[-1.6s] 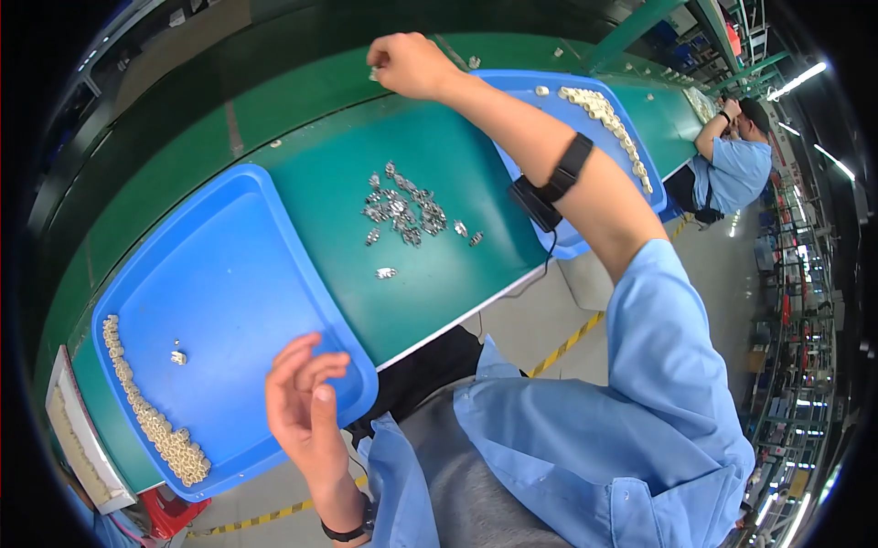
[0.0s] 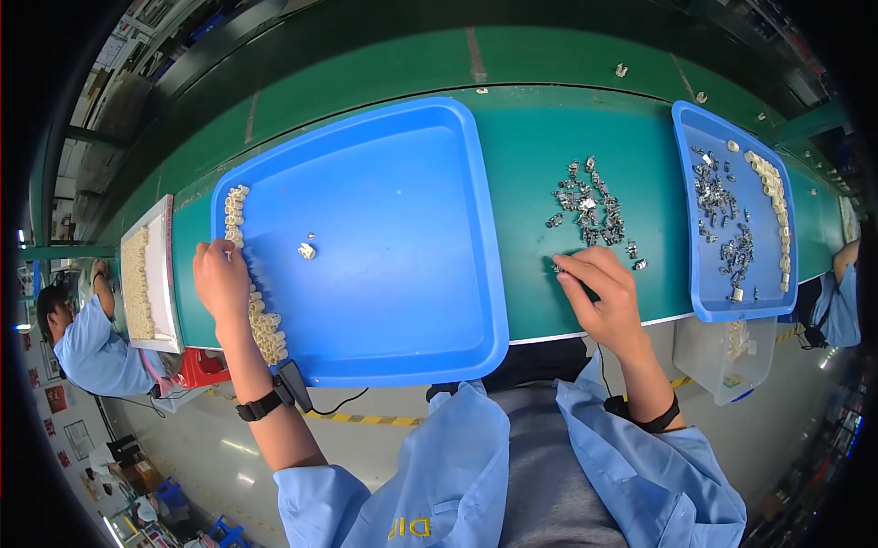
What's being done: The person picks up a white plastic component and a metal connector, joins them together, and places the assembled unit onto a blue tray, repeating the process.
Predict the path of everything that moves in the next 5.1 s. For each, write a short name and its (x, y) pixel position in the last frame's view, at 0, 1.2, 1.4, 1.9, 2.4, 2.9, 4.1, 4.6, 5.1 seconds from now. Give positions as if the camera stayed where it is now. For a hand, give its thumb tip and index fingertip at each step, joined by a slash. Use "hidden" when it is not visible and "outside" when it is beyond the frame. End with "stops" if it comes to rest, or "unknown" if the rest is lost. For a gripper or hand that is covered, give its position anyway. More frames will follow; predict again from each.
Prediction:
white plastic component: (229, 252) (434, 322) (526, 338) (572, 346) (592, 354) hidden (601, 72) stops
small metal connector: (557, 269) (547, 296) (558, 340) (550, 354) hidden hidden hidden hidden hidden
left hand: (232, 249)/(226, 247) (403, 323)/(392, 299) (466, 343)/(454, 315) (497, 358)/(485, 341) (506, 365)/(486, 344) (484, 344)/(453, 294) (285, 313)/(283, 304) (235, 263)/(223, 270) (238, 266)/(230, 265)
right hand: (568, 276)/(560, 259) (546, 294)/(543, 283) (527, 346)/(529, 342) (518, 374)/(529, 372) (511, 380)/(512, 365) (572, 67)/(564, 60) (611, 191)/(618, 182) (601, 251)/(598, 242) (594, 256)/(585, 248)

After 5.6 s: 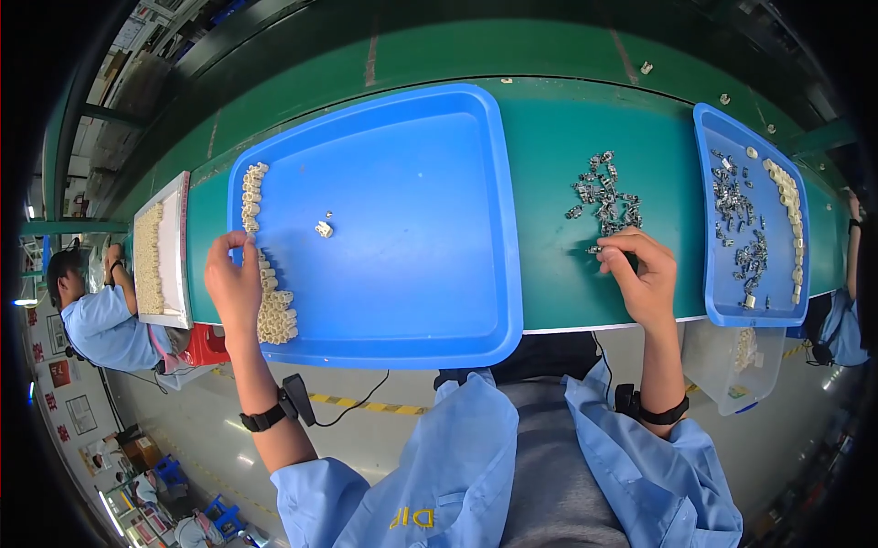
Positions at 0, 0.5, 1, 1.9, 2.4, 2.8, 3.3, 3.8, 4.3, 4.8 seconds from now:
white plastic component: (248, 242) (329, 270) (416, 327) (493, 358) (499, 358) (503, 369) (503, 372) (523, 378) (542, 450) (584, 471)
small metal connector: (594, 249) (581, 254) (513, 306) (518, 345) (520, 371) (522, 370) hidden hidden hidden hidden
left hand: (247, 242)/(241, 242) (329, 279)/(326, 264) (415, 333)/(402, 308) (490, 377)/(483, 335) (495, 376)/(486, 332) (500, 388)/(493, 344) (489, 390)/(486, 349) (501, 396)/(499, 361) (511, 449)/(519, 416) (519, 486)/(527, 420)
right hand: (608, 250)/(601, 245) (595, 256)/(589, 245) (536, 316)/(531, 297) (542, 369)/(540, 364) (553, 372)/(555, 360) (551, 374)/(554, 360) (534, 378)/(539, 365) (554, 377)/(553, 369) (540, 447)/(555, 433) (578, 464)/(586, 450)

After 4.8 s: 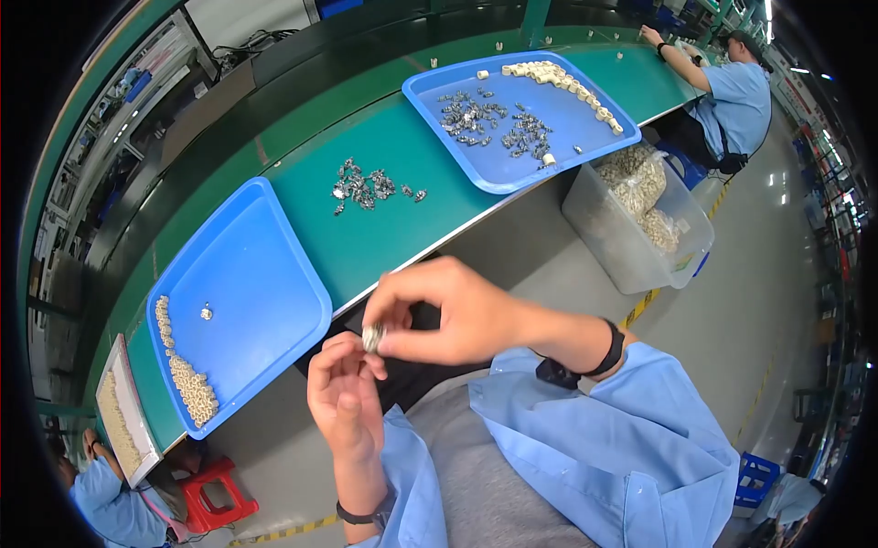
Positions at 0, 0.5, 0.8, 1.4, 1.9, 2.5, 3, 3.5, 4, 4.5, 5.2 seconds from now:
white plastic component: (372, 337) (373, 178) (377, 134) (382, 88) stops
white plastic component: hidden hidden hidden hidden hidden hidden (188, 359) (203, 325) (241, 212) (248, 195) (250, 205)
small metal connector: hidden hidden hidden hidden (360, 155) hidden hidden (336, 263) (280, 239) (274, 244) hidden
left hand: (344, 391)/(334, 341) (416, 382)/(412, 383) (428, 340)/(423, 342) (467, 308)/(467, 311) (400, 327)/(399, 327) (212, 388)/(214, 382) (208, 382)/(198, 382) (221, 356)/(216, 355) (265, 280)/(280, 262) (268, 274)/(288, 258) (269, 266)/(285, 253)
right hand: (385, 346)/(377, 327) (349, 96)/(347, 93) (365, 100)/(362, 96) (371, 161)/(358, 157) (369, 161)/(364, 157) (374, 244)/(352, 246) (373, 248)/(359, 255) (346, 255)/(337, 254) (293, 244)/(278, 228) (285, 253)/(273, 231) (286, 268)/(264, 254)

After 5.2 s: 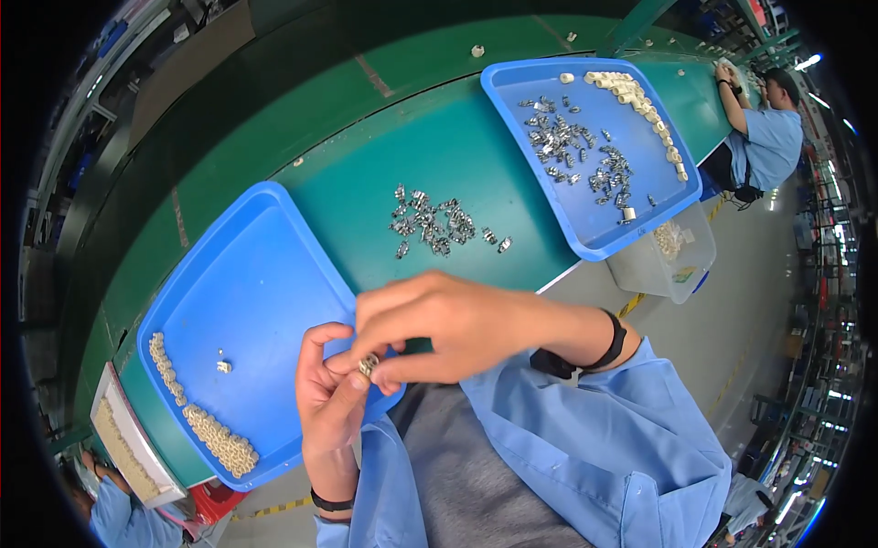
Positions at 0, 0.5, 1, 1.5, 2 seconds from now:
white plastic component: (368, 366) (376, 177) (389, 89) stops
left hand: (353, 371)/(361, 338) (305, 398)/(303, 375) (257, 407)/(261, 394) (225, 438)/(217, 437) (222, 423)/(213, 431)
right hand: (387, 383)/(351, 366) (399, 85)/(395, 85) (456, 196)/(451, 187) (462, 174)/(462, 170) (465, 211)/(456, 199)

